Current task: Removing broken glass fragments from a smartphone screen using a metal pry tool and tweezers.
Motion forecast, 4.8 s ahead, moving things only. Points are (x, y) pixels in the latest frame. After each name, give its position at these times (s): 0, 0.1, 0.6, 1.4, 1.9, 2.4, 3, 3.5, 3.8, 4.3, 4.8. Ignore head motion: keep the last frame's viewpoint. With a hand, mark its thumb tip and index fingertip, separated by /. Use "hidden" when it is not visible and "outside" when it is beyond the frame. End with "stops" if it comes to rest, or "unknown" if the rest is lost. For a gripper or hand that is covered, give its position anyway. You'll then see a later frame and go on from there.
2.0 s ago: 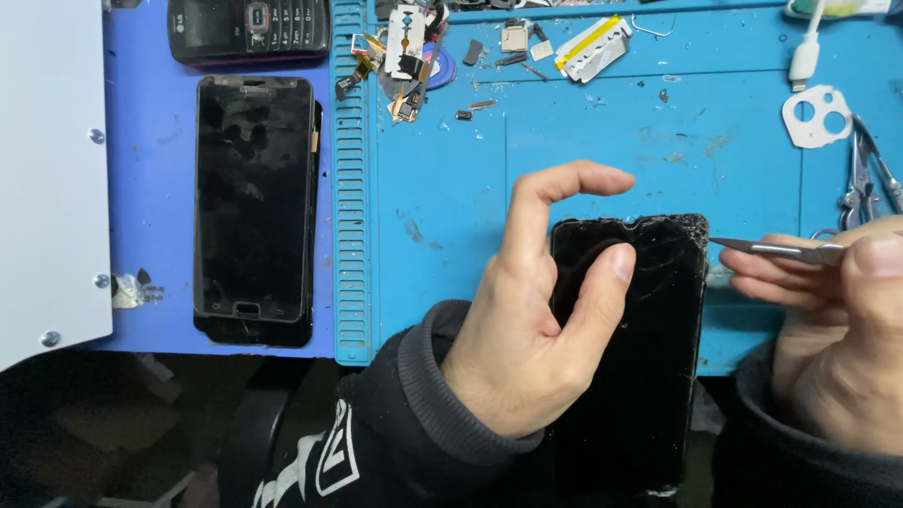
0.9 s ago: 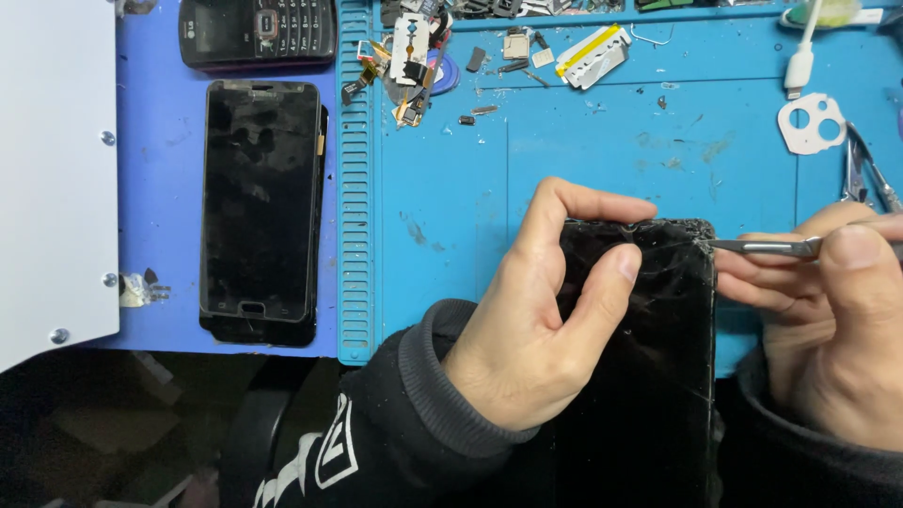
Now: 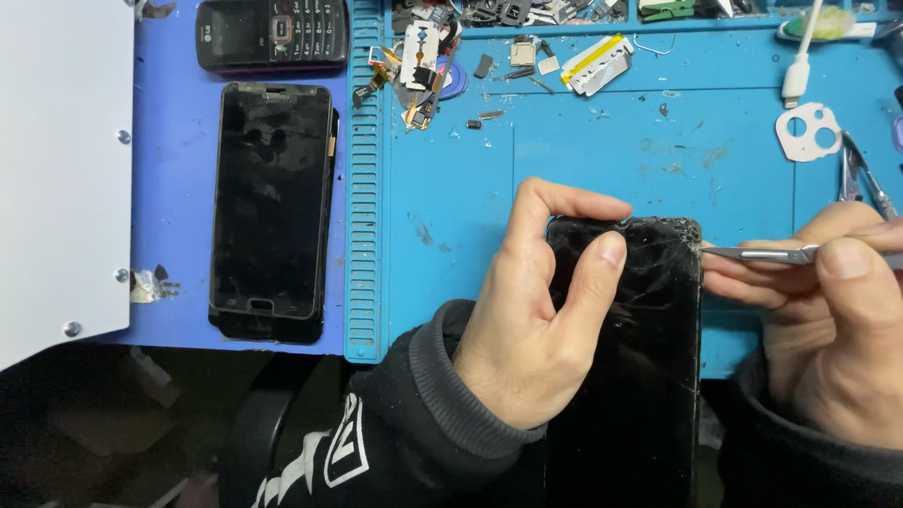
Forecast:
cracked black smartphone: (622, 364) (622, 365) (627, 366) (620, 358) (631, 362) (644, 335) (648, 345) (649, 340) (654, 337) (649, 337) (656, 346)
metal scalpel pry tool: (818, 255) (819, 257) (813, 252) (814, 250) (845, 254) (899, 238) outside outside outside outside outside
left hand: (616, 243)/(609, 223) (616, 245)/(608, 225) (622, 252)/(618, 220) (609, 236)/(599, 213) (629, 237)/(621, 200) (642, 238)/(638, 203) (649, 245)/(647, 209) (654, 246)/(650, 210) (658, 246)/(655, 205) (656, 244)/(652, 208) (662, 249)/(662, 211)
right hand: (841, 257)/(821, 259) (840, 254)/(817, 263) (842, 249)/(829, 251) (857, 245)/(789, 271) (880, 237)/(862, 220) (868, 215)/outside (885, 209)/outside (881, 214)/outside outside (887, 216)/outside outside

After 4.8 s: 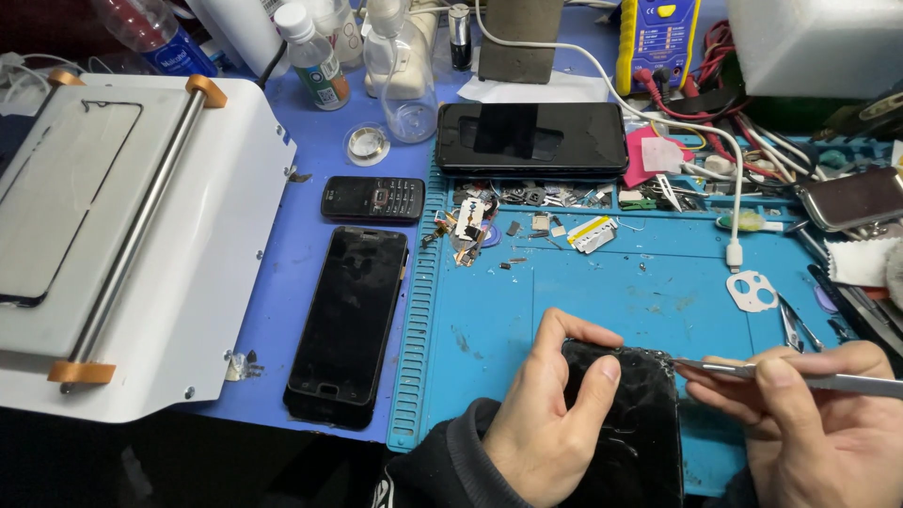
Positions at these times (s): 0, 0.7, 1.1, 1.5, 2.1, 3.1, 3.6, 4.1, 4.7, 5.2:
cracked black smartphone: (624, 440) (620, 434) (623, 442) (617, 438) (551, 425) (525, 437) (508, 443) (523, 435) (527, 424) (539, 438)
metal scalpel pry tool: (799, 377) (806, 380) (792, 380) (807, 387) (849, 424) (829, 320) stops
grey cleaning cloth: hidden hidden hidden hidden hidden outside outside outside (764, 346) (633, 321)
left hand: (613, 366)/(611, 346) (608, 359)/(607, 340) (614, 366)/(613, 349) (596, 353)/(593, 333) (514, 343)/(504, 323) (499, 342)/(493, 314) (490, 343)/(487, 318) (499, 335)/(496, 312) (503, 330)/(497, 303) (515, 344)/(508, 313)
right hand: (777, 354)/(806, 351) (795, 359)/(817, 367) (766, 366)/(786, 367) (787, 371)/(813, 368) (803, 387)/(809, 390) outside unknown

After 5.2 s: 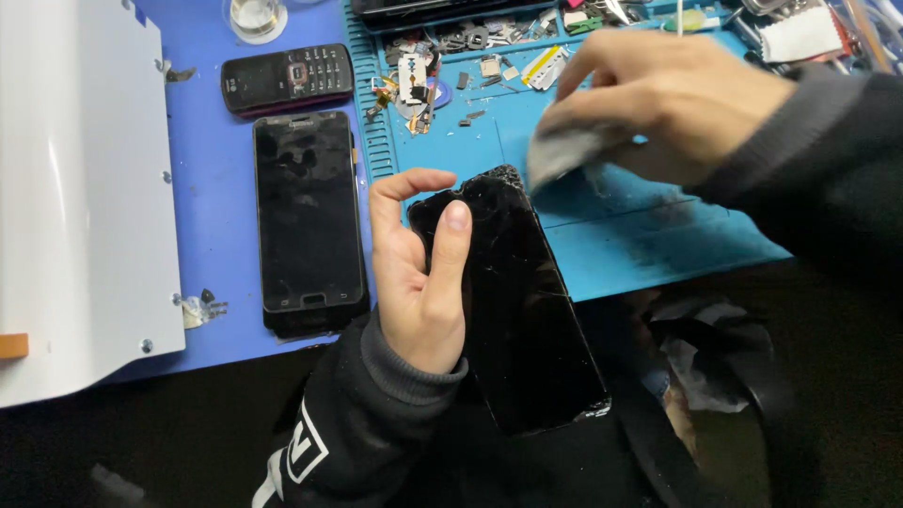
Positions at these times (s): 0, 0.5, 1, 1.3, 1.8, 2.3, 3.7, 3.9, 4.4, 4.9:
cracked black smartphone: (509, 296) (511, 292) (509, 295) (510, 293) (492, 303) (490, 311) (603, 255) (614, 247) (598, 249) (602, 256)
grey cleaning cloth: (571, 151) (895, 389) (611, 172) (862, 209) (758, 381) (618, 240) (827, 122) (784, 180) stops
left hand: (460, 209)/(442, 176) (459, 204)/(441, 171) (454, 207)/(443, 185) (454, 209)/(439, 179) (424, 208)/(408, 179) (416, 213)/(399, 180) (565, 163)/(511, 100) (586, 167)/(537, 114) (571, 170)/(576, 146) (574, 173)/(582, 151)
right hand: (603, 145)/(551, 111) (642, 154)/(573, 134) (663, 183)/(626, 164) (735, 157)/(699, 124) (822, 260)/(789, 237) (653, 257)/(615, 229) (839, 116)/(841, 93) (653, 174)/(634, 126) (632, 201)/(614, 159) (636, 207)/(621, 165)

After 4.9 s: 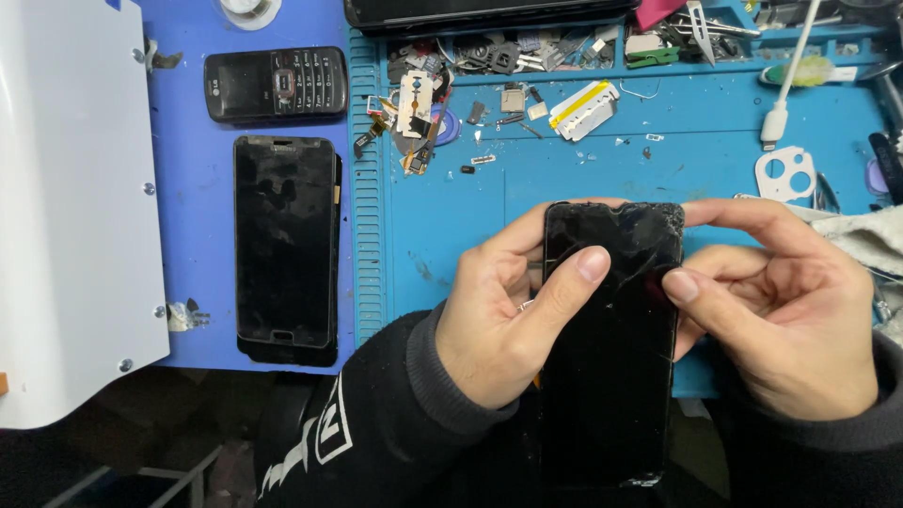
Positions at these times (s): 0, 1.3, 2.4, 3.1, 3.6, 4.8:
cracked black smartphone: (608, 344) (614, 353) (589, 357) (589, 361) (596, 350) (613, 362)
metal scalpel pry tool: outside outside (771, 200) (827, 223) (877, 244) (891, 287)
left hand: (595, 260)/(623, 220) (606, 266)/(631, 222) (582, 270)/(616, 236) (582, 269)/(616, 231) (585, 280)/(630, 231) (605, 292)/(641, 243)
right hand: (682, 281)/(687, 216) outside (757, 232)/(772, 187) (789, 240)/(799, 225) (873, 223)/(893, 210) (783, 250)/(821, 262)

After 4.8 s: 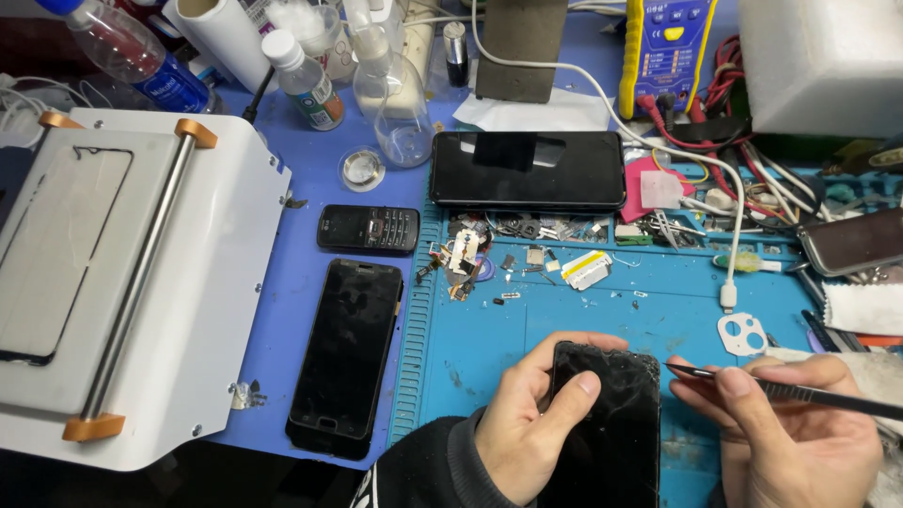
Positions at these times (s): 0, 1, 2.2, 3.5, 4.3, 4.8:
cracked black smartphone: (605, 437) (597, 452) (601, 458) (599, 453) (599, 459) (596, 464)
metal scalpel pry tool: (797, 392) (731, 381) (725, 396) (718, 389) stops
left hand: (596, 378)/(620, 348) (591, 382)/(612, 359) (594, 386)/(612, 376) (596, 380)/(611, 373) (596, 384)/(609, 377) (594, 384)/(607, 380)
right hand: (732, 370)/(760, 380) (712, 381)/(742, 388) (726, 400)/(736, 413) (721, 393)/(732, 409) (709, 399)/(744, 410) (702, 398)/(734, 412)

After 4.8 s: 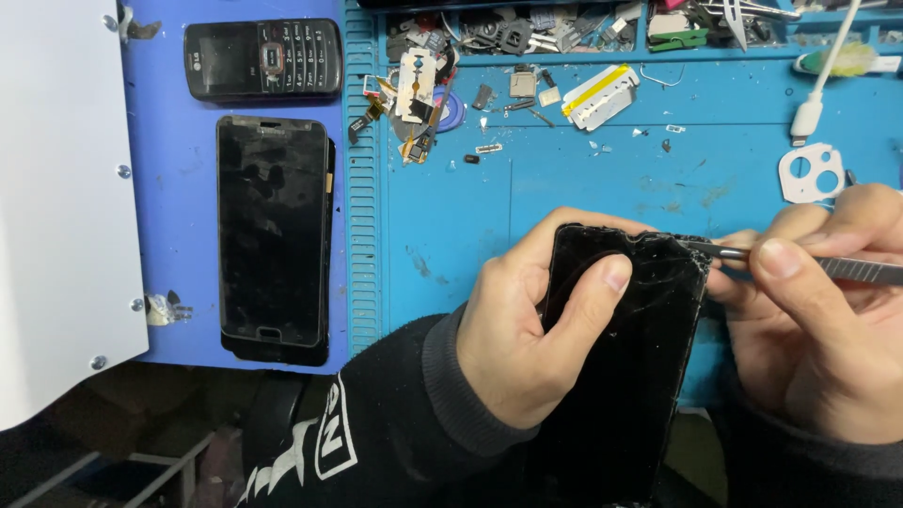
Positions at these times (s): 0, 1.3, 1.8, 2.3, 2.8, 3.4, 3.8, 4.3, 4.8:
cracked black smartphone: (612, 370) (603, 377) (589, 358) (595, 362) (596, 361) (596, 360) (596, 362) (598, 364) (610, 363)
metal scalpel pry tool: (810, 262) (815, 267) (828, 266) (763, 371) (750, 375) (869, 321) (851, 286) (827, 255) (809, 233)
left hand: (622, 264)/(639, 252) (614, 266)/(641, 258) (571, 238)/(603, 215) (588, 248)/(619, 214) (591, 251)/(623, 228) (589, 248)/(618, 226) (589, 252)/(624, 217) (596, 253)/(627, 230) (608, 255)/(635, 232)
right hand: (766, 260)/(812, 280) (772, 263)/(816, 278) (795, 253)/(826, 270) (698, 283)/(732, 285) (683, 297)/(714, 266) (814, 288)/(754, 267) (813, 252)/(754, 253) outside/(827, 254) (870, 238)/(817, 247)

